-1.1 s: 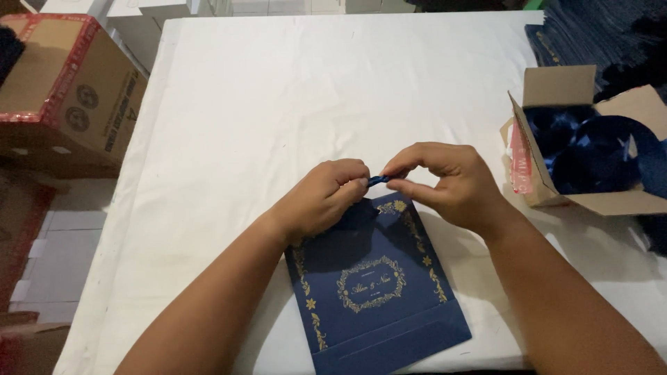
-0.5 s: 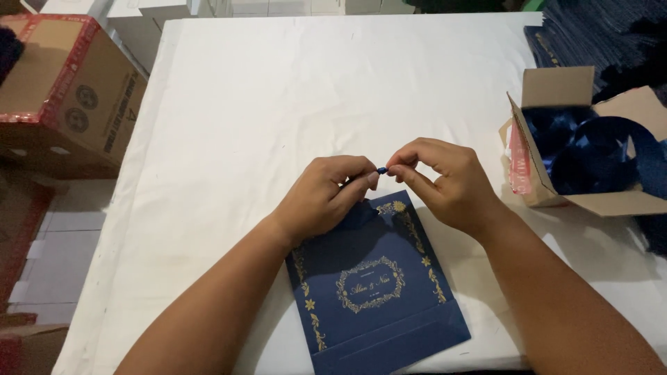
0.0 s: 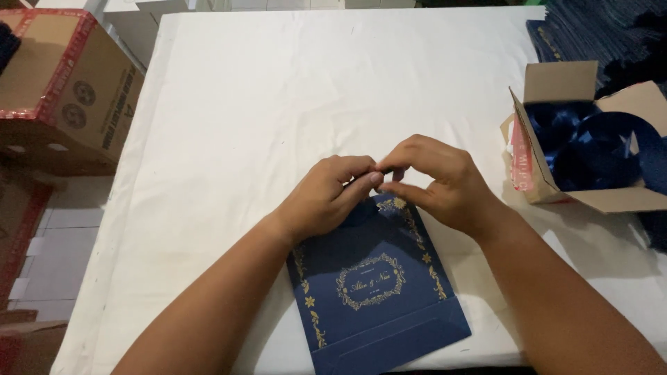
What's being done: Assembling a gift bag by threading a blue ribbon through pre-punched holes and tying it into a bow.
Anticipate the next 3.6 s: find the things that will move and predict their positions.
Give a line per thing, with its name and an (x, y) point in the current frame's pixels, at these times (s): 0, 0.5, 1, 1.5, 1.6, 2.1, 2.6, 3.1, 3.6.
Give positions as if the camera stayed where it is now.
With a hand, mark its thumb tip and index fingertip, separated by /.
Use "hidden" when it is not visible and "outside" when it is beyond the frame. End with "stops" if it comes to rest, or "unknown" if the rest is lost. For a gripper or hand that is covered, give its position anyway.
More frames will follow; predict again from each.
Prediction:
navy gift bag with gold print: (372, 281) (372, 281) (372, 281) (491, 263) (507, 261) (479, 301) (473, 243) (452, 249) (351, 127)
blue ribbon handle: (365, 206) (374, 198) (379, 175) (585, 152) (658, 186) (482, 276) (452, 260) hidden hidden
left hand: (380, 169)/(381, 189) (385, 175)/(374, 199) (378, 162)/(375, 168) (425, 251)/(407, 240) (454, 297)/(441, 303) (431, 349)/(424, 342) (428, 329)/(425, 321) (406, 242)/(393, 233) (269, 87)/(258, 91)
right hand: (380, 179)/(377, 169) (391, 186)/(389, 182) (399, 164)/(397, 157) outside outside (489, 265)/(500, 258) (448, 311)/(494, 301) (567, 317)/(530, 247) (427, 241)/(460, 179)

